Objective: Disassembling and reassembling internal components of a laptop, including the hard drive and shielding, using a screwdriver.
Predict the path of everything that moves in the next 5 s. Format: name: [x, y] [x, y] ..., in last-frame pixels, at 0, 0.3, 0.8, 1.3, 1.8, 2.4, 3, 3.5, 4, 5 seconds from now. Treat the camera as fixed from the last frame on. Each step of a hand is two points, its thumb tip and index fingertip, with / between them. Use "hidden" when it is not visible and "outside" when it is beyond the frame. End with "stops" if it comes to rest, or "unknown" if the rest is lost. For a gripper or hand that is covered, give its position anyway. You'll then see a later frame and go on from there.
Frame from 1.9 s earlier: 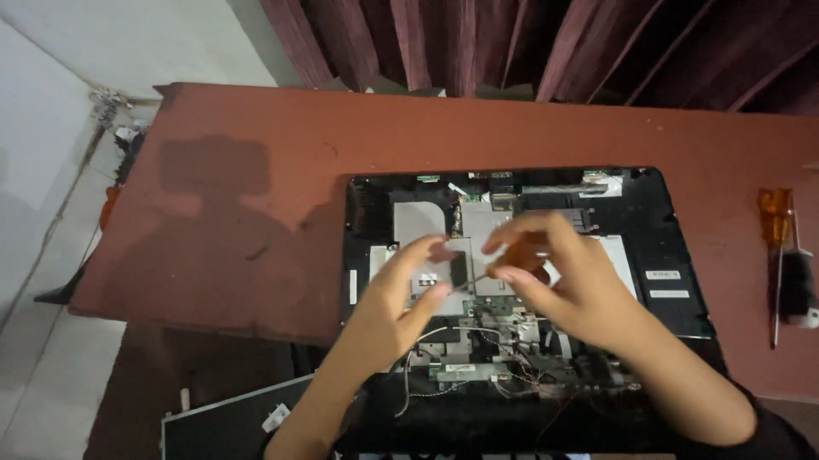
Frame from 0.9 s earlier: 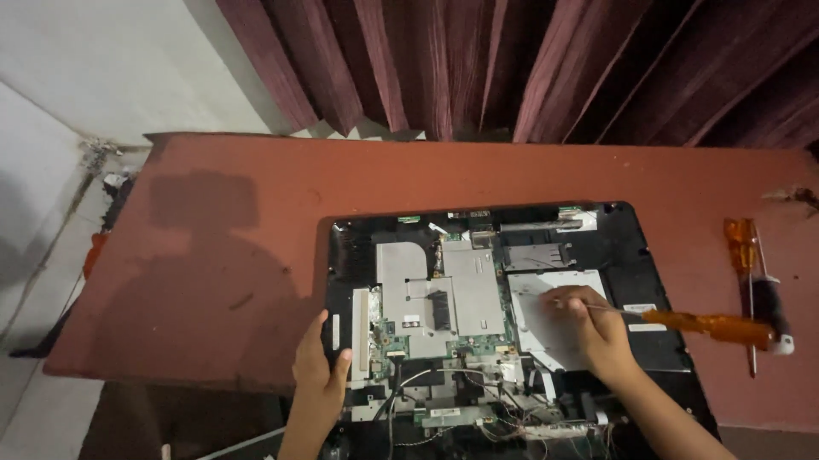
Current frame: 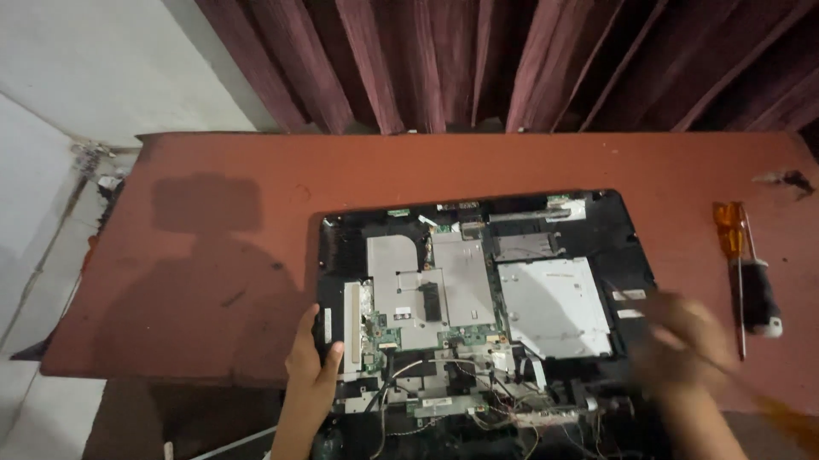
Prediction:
orange-handled screwdriver: [749, 394] [744, 430] [660, 378] [698, 395] [669, 357] [759, 416] [749, 396] [595, 454] outside hidden
open black laptop chassis: [486, 332] [488, 330] [487, 332] [487, 331] [491, 331] [494, 332] [500, 330] [486, 299] stops
left hand: [338, 336]/[315, 306] [337, 335]/[314, 306] [338, 336]/[316, 307] [334, 340]/[315, 309] [335, 340]/[317, 308] [337, 387]/[338, 344] [338, 386]/[333, 347] [285, 409]/[279, 376] [258, 449]/[270, 428] outside
right hand: [659, 321]/[655, 313] [730, 381]/[686, 356] [653, 374]/[643, 308] [667, 339]/[650, 310] [596, 344]/[572, 343] [722, 376]/[691, 342] [712, 372]/[689, 345] unknown

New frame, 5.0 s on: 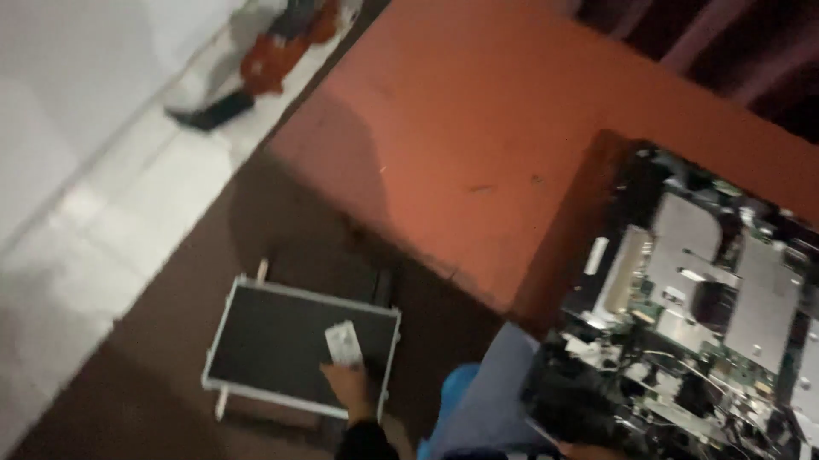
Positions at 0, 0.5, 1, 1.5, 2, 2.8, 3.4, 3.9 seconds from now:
open black laptop chassis: [717, 345] [717, 345] [717, 345] [717, 345] [717, 345] [740, 367] [768, 343] [768, 343]
silver hard drive: [343, 344] [334, 343] [332, 313] [292, 318] outside outside outside outside
left hand: [362, 378]/[327, 384] [364, 353]/[327, 366] [346, 323]/[343, 327] [321, 331]/[315, 317] outside/[592, 422] outside outside outside

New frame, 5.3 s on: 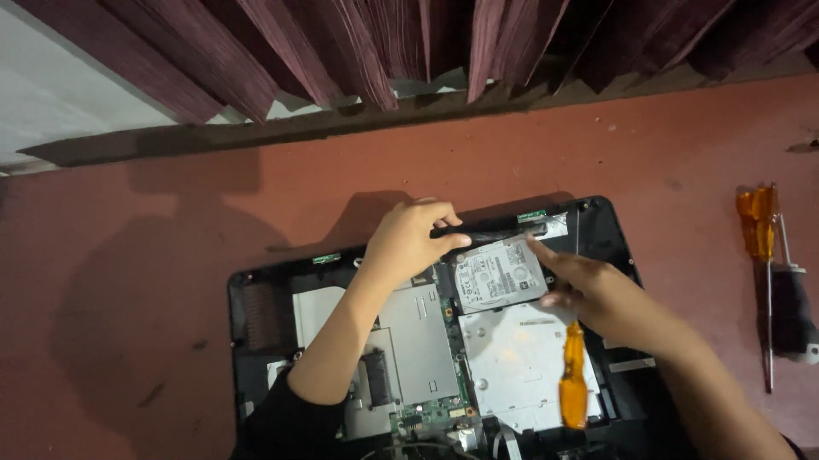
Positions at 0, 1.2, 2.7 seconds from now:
orange-handled screwdriver: [575, 327] [561, 347] [542, 331]
right hand: [546, 309]/[532, 234] [547, 301]/[540, 251] [539, 304]/[533, 254]

